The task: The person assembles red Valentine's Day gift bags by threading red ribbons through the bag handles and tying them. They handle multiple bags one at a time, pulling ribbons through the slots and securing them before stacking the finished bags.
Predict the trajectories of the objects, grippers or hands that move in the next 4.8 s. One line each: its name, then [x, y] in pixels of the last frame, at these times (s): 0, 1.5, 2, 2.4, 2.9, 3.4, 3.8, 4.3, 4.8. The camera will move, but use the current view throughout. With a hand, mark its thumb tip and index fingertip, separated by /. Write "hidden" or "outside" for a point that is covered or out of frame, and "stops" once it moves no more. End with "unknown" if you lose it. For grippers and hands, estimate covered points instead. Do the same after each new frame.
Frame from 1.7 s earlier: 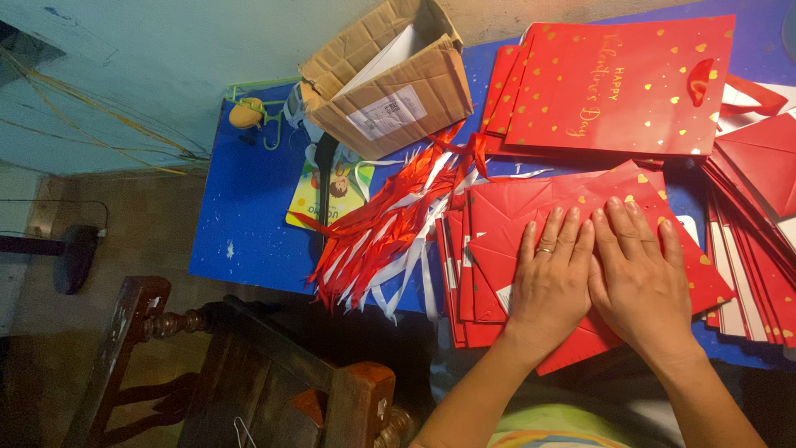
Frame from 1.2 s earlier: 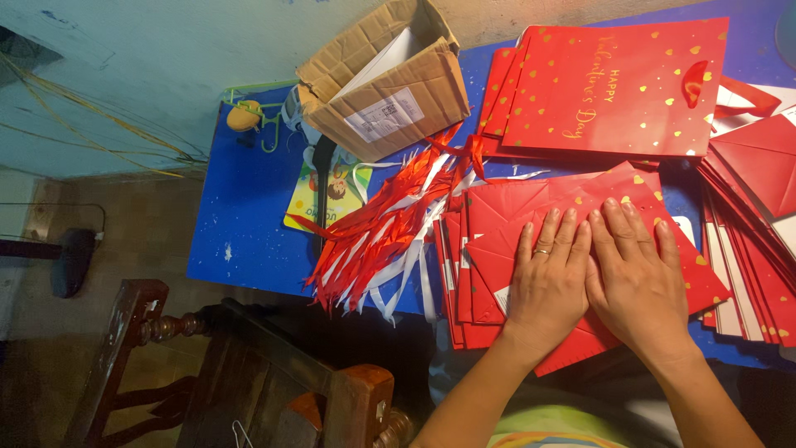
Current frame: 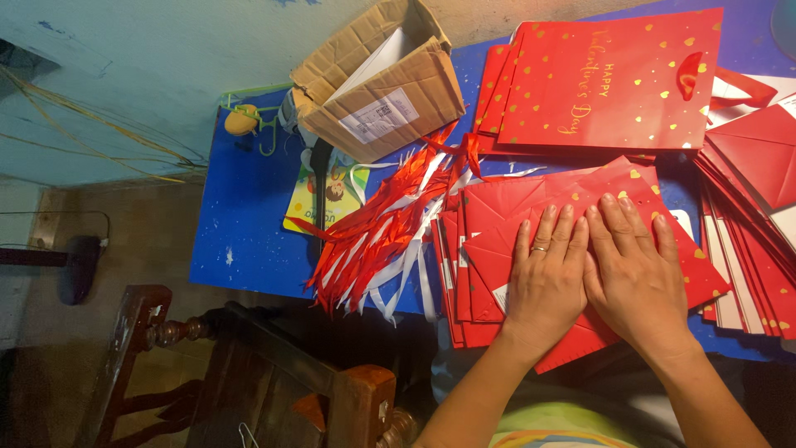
red Valentine's gift bag with gold hearts: [590, 265] [590, 265] [590, 265] [590, 265] [577, 258] [552, 259] [556, 264] [546, 264] [533, 266]
red satin ribbon: hidden hidden hidden hidden hidden hidden [486, 152] [694, 167] [681, 248]
right hand: [587, 255]/[593, 210] [585, 253]/[597, 208] [579, 253]/[594, 206] [583, 251]/[596, 205] [644, 248]/[660, 203] [592, 234]/[587, 203] [484, 176]/[479, 161] [760, 185]/[754, 146] [702, 305]/[703, 235]

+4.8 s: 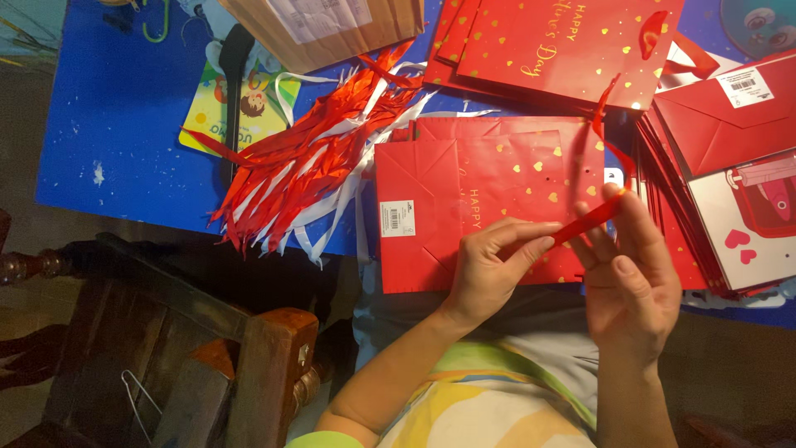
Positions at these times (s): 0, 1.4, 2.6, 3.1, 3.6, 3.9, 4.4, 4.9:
red Valentine's gift bag with gold hearts: [473, 214] [473, 214] [457, 207] [456, 205] [466, 194] stops
red satin ribbon: [609, 205] [561, 268] [587, 245] [594, 271] [563, 252] [559, 251] [547, 245] [527, 226]
left hand: [549, 242]/[556, 221] [565, 258]/[557, 241] [535, 274]/[528, 206] [497, 237]/[495, 226] [512, 234]/[517, 206] [513, 237]/[518, 207] [519, 237]/[520, 225] [499, 218]/[500, 215]
right hand: [619, 258]/[628, 195] [579, 261]/[581, 251] [567, 231]/[566, 212] [581, 233]/[584, 222] [536, 238]/[540, 228] [533, 238]/[538, 230] [540, 237]/[539, 227] [547, 235]/[544, 226]

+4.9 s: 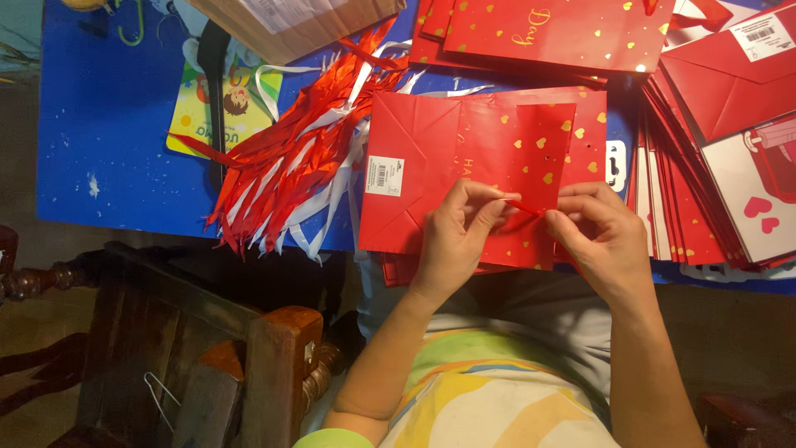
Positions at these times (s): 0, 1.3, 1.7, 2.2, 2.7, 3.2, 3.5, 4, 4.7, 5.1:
red satin ribbon: [530, 208] [460, 211] [460, 209] [448, 221] [454, 269] [443, 271] [463, 252] [469, 256] [466, 261] [457, 250]
left hand: [499, 201]/[500, 198] [366, 186]/[371, 179] [368, 185]/[372, 178] [351, 221]/[350, 206] [348, 343]/[340, 330] [363, 278]/[360, 276] [510, 179]/[521, 158] [526, 174]/[526, 165] [532, 172]/[525, 164] [512, 163]/[515, 152]
right hand: [551, 215]/[548, 206] [543, 228]/[542, 214] [542, 228]/[541, 214] [541, 228]/[540, 213] [541, 226]/[538, 211] [538, 225]/[539, 204] [537, 228]/[553, 170] [539, 228]/[556, 165] [549, 176]/[544, 161] [565, 171]/[560, 172]

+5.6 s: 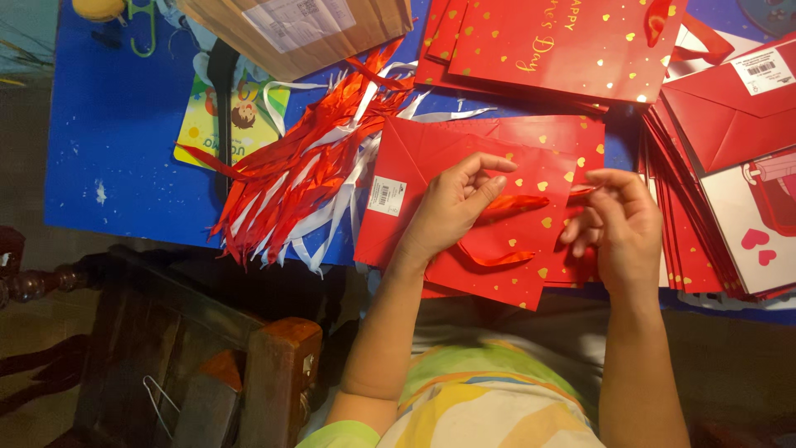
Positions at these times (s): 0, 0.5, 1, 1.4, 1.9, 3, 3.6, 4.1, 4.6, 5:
red satin ribbon: [463, 243] [464, 248] [469, 242] [467, 235] [459, 225] [469, 223] [457, 207] [455, 204] [457, 213] [468, 230]
left hand: [501, 183]/[511, 172] [520, 198]/[521, 180] [521, 199]/[524, 182] [508, 190]/[518, 175] [482, 172]/[490, 149] [498, 172]/[504, 159] [471, 159]/[478, 143] [459, 173]/[462, 156] [468, 182]/[475, 167] [491, 196]/[498, 178]
right hand: [596, 191]/[589, 180] [563, 221]/[563, 185] [588, 197]/[593, 187] [570, 208]/[564, 197] [559, 206]/[558, 184] [562, 204]/[557, 195] [552, 204]/[549, 191] [548, 200]/[547, 187] [553, 203]/[552, 197] [567, 210]/[552, 191]

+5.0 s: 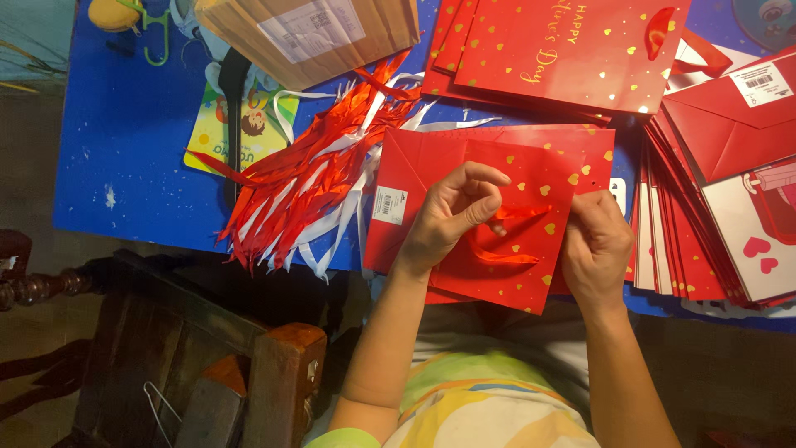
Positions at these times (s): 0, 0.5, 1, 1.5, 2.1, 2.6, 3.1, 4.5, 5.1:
red satin ribbon: [473, 236] [470, 234] [475, 232] [482, 228] [489, 229] [497, 231] [507, 231] [544, 230] [557, 215]
left hand: [496, 203]/[503, 186] [496, 201]/[503, 183] [497, 201]/[503, 174] [498, 200]/[504, 167] [502, 201]/[508, 166] [510, 201]/[516, 170] [514, 207]/[522, 178] [531, 233]/[543, 197] [558, 233]/[538, 175]
right hand: [571, 218]/[556, 199] [560, 210]/[557, 210] [558, 212]/[562, 194] [575, 204]/[572, 202] [575, 201]/[573, 204] [563, 204]/[565, 189] [564, 203]/[563, 203] [597, 198]/[593, 201] [636, 197]/[633, 196]

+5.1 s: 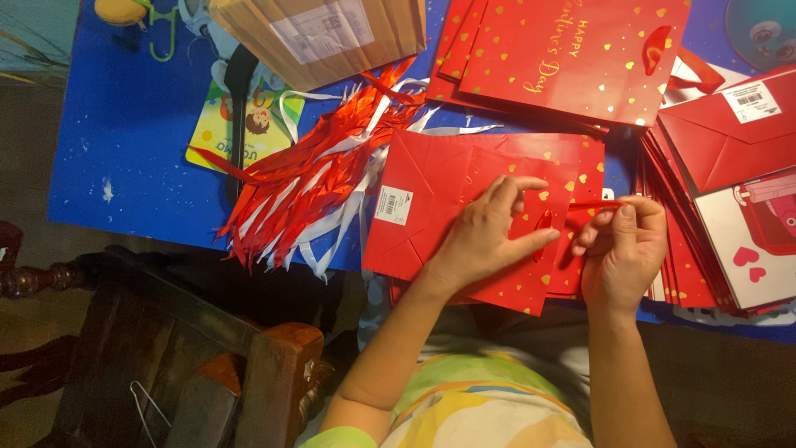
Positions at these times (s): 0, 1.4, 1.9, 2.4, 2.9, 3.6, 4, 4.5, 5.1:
red Valentine's gift bag with gold hearts: [468, 219] [510, 219] [475, 220] [511, 284] [541, 192] [513, 205] stops
red satin ribbon: [553, 221] hidden [538, 262] [617, 300] hidden hidden hidden hidden hidden
red satin ribbon: hidden hidden hidden hidden hidden [364, 149] [516, 211] [554, 275] [726, 281]
left hand: [555, 238]/[536, 181] [547, 286]/[569, 272] [520, 273]/[522, 258] [499, 385]/[491, 378] [371, 144]/[369, 137] [370, 138]/[364, 139] [478, 219]/[476, 220] [559, 293]/[556, 292] [620, 256]/[595, 191]
right hand: [630, 206]/[626, 205] [524, 291]/[522, 284] [571, 283]/[606, 225] [611, 277]/[632, 249] [637, 221]/[642, 197] [616, 233]/[631, 198] [538, 267]/[526, 250] [650, 242]/[617, 233] [770, 272]/[743, 261]

